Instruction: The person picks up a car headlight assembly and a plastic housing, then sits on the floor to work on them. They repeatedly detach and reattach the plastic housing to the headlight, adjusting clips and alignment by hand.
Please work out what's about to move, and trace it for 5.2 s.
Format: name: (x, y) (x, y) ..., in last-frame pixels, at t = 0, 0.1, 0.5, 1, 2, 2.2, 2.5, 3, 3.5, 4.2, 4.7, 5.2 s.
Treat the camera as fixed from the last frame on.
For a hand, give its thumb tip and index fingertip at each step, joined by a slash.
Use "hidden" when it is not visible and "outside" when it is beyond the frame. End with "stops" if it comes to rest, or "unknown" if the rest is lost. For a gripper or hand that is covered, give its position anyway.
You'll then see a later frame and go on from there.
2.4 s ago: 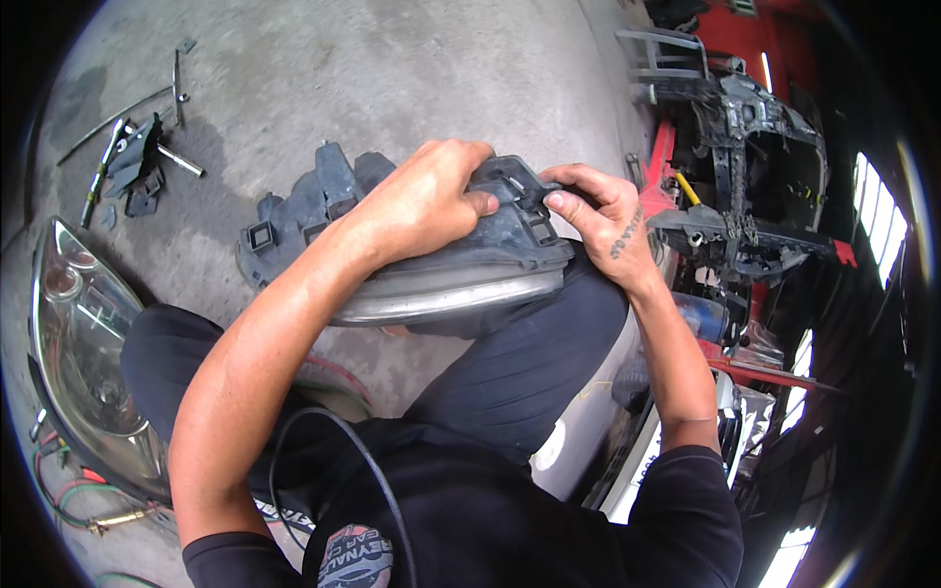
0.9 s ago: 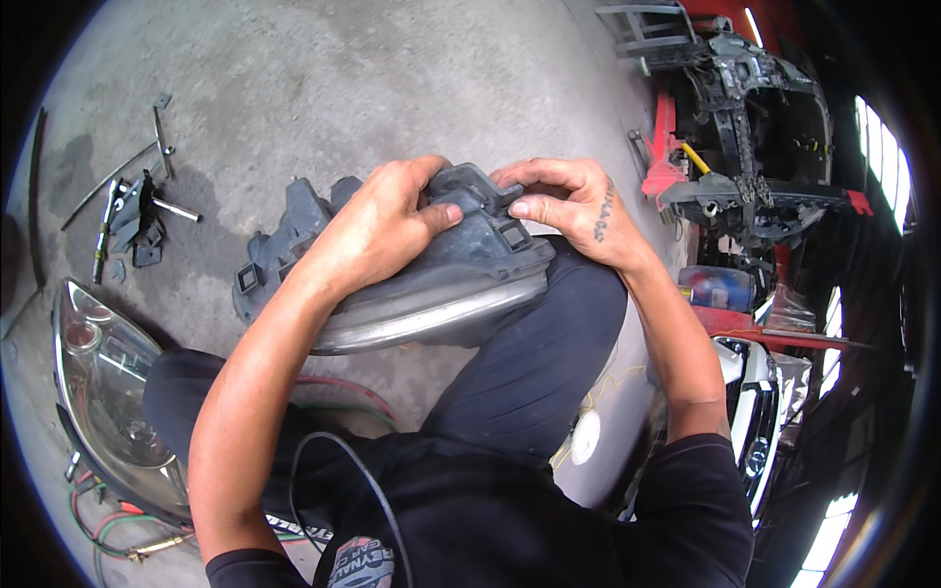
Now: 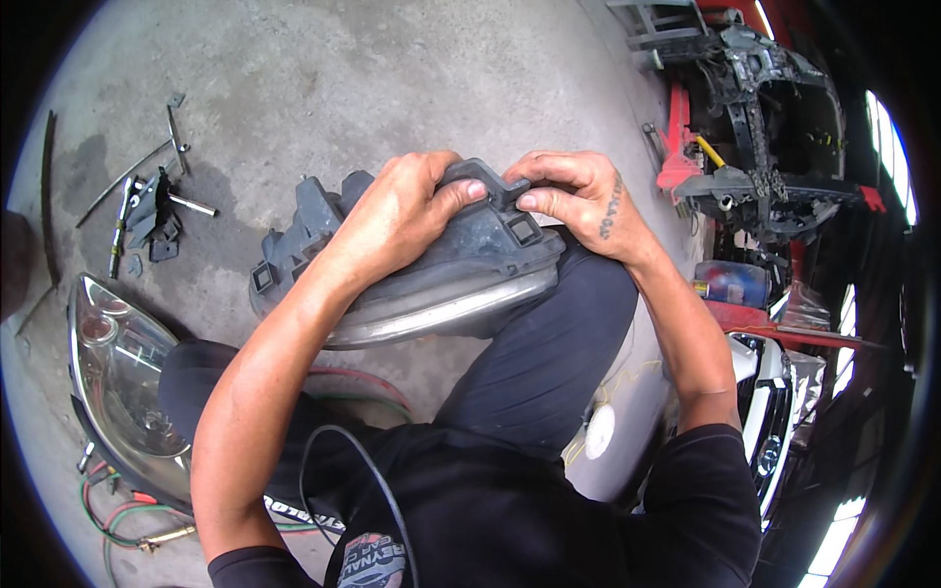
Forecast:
car headlight assembly with dark plastic housing: (419, 268) (418, 269) (415, 268) (413, 272) (406, 261) (409, 258) (414, 254) (411, 254) (412, 249) (434, 252) (452, 244) (442, 246)
left hand: (486, 188)/(462, 191) (485, 186)/(464, 190) (484, 185)/(472, 188) (472, 179)/(467, 179) (466, 223)/(446, 198) (472, 213)/(451, 187) (467, 209)/(447, 187) (471, 206)/(447, 196) (472, 204)/(454, 185) (500, 199)/(484, 169) (486, 207)/(483, 159) (482, 213)/(469, 162)

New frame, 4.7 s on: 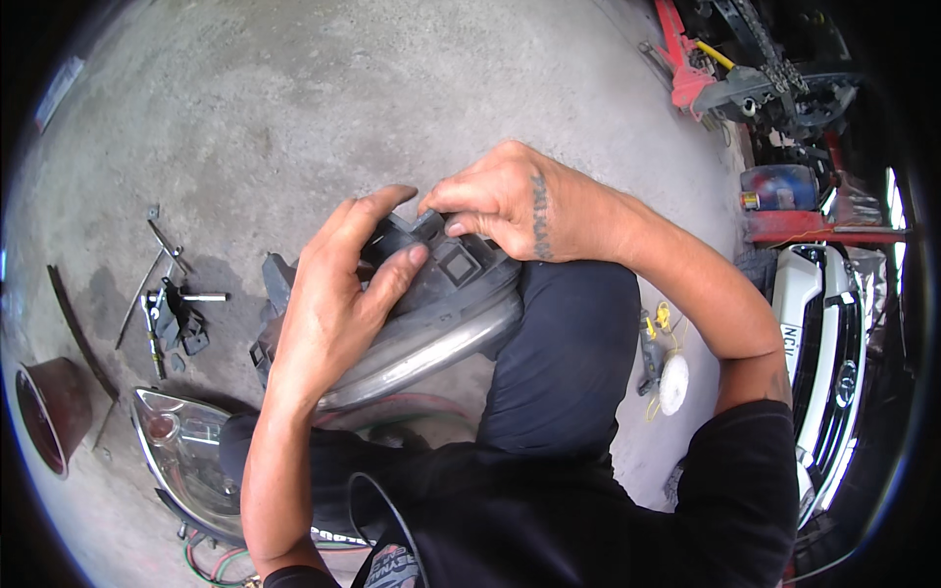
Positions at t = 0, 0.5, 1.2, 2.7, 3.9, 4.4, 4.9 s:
car headlight assembly with dark plastic housing: (397, 306) (391, 308) (382, 303) (364, 316) (294, 396) (263, 437) (300, 424)
left hand: (422, 252)/(402, 196) (421, 258)/(395, 201) (438, 369)/(361, 248) (430, 342)/(356, 209) (352, 470)/(280, 401) (383, 503)/(250, 462) (423, 485)/(332, 461)
right hand: (452, 232)/(432, 218) (455, 231)/(449, 219) (465, 229)/(438, 214) (466, 222)/(438, 210) (306, 367)/(287, 339) (277, 426)/(269, 400) (370, 432)/(349, 405)

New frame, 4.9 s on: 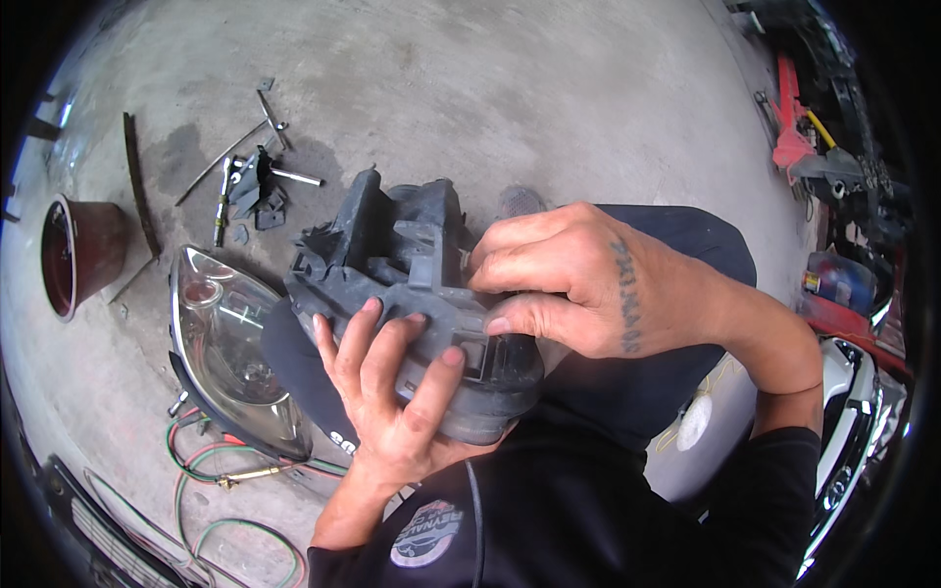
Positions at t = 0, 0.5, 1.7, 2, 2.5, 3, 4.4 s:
car headlight assembly with dark plastic housing: (419, 301) (408, 296) (299, 286) (294, 275) (291, 260) (283, 276) (282, 305)
left hand: (503, 412)/(453, 347) (492, 403)/(456, 356) (304, 397)/(233, 256) (328, 352)/(223, 243) (314, 333)/(221, 231) (305, 336)/(214, 267) (315, 368)/(244, 340)
right hand: (509, 324)/(492, 292) (489, 330)/(486, 299) (340, 266)/(306, 195) (328, 244)/(293, 181) (333, 232)/(308, 177) (320, 276)/(284, 210) (350, 333)/(295, 282)

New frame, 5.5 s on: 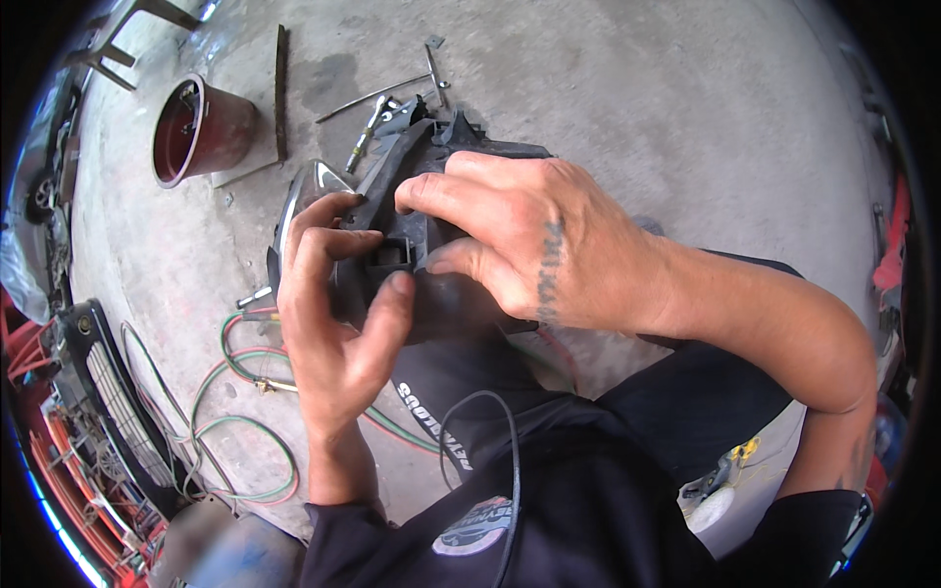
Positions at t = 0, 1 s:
left hand: (400, 286)/(369, 244) (348, 282)/(334, 255)
right hand: (441, 253)/(427, 208) (429, 200)/(417, 171)

